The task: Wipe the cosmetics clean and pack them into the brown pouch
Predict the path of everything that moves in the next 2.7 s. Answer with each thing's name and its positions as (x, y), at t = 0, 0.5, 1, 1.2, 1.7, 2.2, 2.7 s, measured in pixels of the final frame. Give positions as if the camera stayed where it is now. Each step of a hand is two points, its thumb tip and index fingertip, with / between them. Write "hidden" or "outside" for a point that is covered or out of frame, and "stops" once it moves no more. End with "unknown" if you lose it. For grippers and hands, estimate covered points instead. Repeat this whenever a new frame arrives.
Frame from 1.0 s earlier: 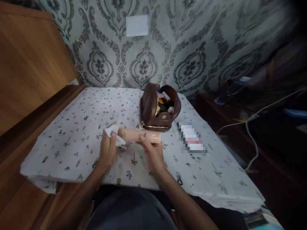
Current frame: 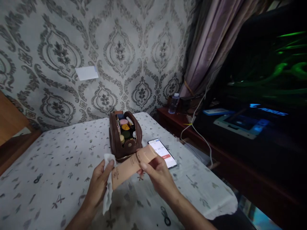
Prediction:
peach cosmetic tube: (133, 166) (140, 124) (125, 123) (125, 125) stops
left hand: (118, 161)/(119, 160) (110, 159)/(109, 164) (110, 158)/(111, 159) (111, 159)/(112, 159) stops
right hand: (139, 162)/(137, 156) (140, 126)/(147, 119) (125, 129)/(126, 126) (122, 135)/(124, 130) (126, 131)/(126, 134) (123, 132)/(126, 133) (123, 135)/(124, 131)

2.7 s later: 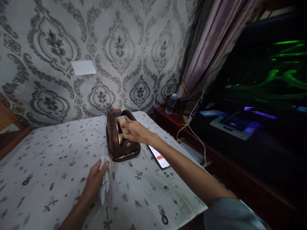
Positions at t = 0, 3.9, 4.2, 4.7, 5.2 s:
left hand: (110, 160)/(112, 157) (118, 103)/(116, 101) (120, 102)/(118, 100) (123, 108)/(123, 106) (125, 126)/(127, 114)
right hand: (121, 134)/(123, 130) (122, 113)/(120, 105) (123, 111)/(123, 103) (126, 106)/(121, 104) (126, 116)/(121, 113)

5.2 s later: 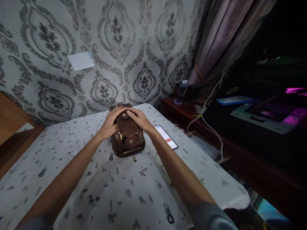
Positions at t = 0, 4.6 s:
left hand: (125, 122)/(127, 109) (126, 101)/(122, 99)
right hand: (127, 110)/(122, 108) (123, 140)/(125, 128)

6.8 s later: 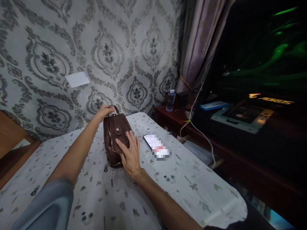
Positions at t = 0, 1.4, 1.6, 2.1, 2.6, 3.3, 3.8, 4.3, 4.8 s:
left hand: (115, 110)/(113, 109) (117, 111)/(115, 111) (111, 114)/(107, 115) (109, 114)/(105, 116) (110, 115)/(109, 117) (120, 111)/(116, 112) unknown

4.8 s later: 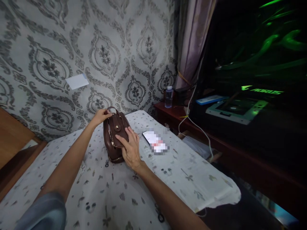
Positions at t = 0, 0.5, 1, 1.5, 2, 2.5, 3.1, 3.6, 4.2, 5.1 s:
left hand: (113, 114)/(111, 114) (110, 114)/(107, 117) (111, 115)/(108, 119) (114, 117)/(112, 117) (119, 112)/(117, 115) (121, 115)/(118, 118) (114, 116)/(110, 119) (109, 121)/(107, 122) (108, 122)/(107, 124) (121, 118)/(118, 120)
right hand: (124, 143)/(115, 135) (122, 143)/(115, 135) (122, 142)/(115, 135) (122, 142)/(115, 136) (122, 143)/(114, 135) (122, 142)/(116, 132) (122, 137)/(115, 130) (123, 138)/(118, 133) (115, 143)/(119, 133) (112, 146)/(118, 133)

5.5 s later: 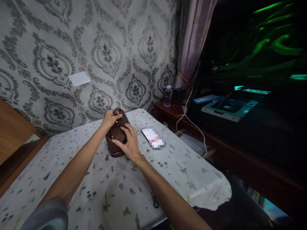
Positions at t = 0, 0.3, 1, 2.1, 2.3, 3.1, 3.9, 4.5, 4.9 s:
left hand: (122, 115)/(119, 117) (123, 117)/(119, 117) (112, 119)/(109, 121) (110, 123)/(106, 127) (110, 125)/(106, 130) (123, 117)/(119, 119) (124, 123)/(122, 125) (110, 125)/(106, 128) (109, 125)/(106, 128)
right hand: (113, 140)/(119, 128) (112, 140)/(118, 127) (114, 140)/(118, 128) (116, 140)/(113, 133) (116, 141)/(115, 130) (114, 143)/(117, 134) (113, 142)/(119, 133) (118, 140)/(116, 132) (118, 140)/(113, 133)

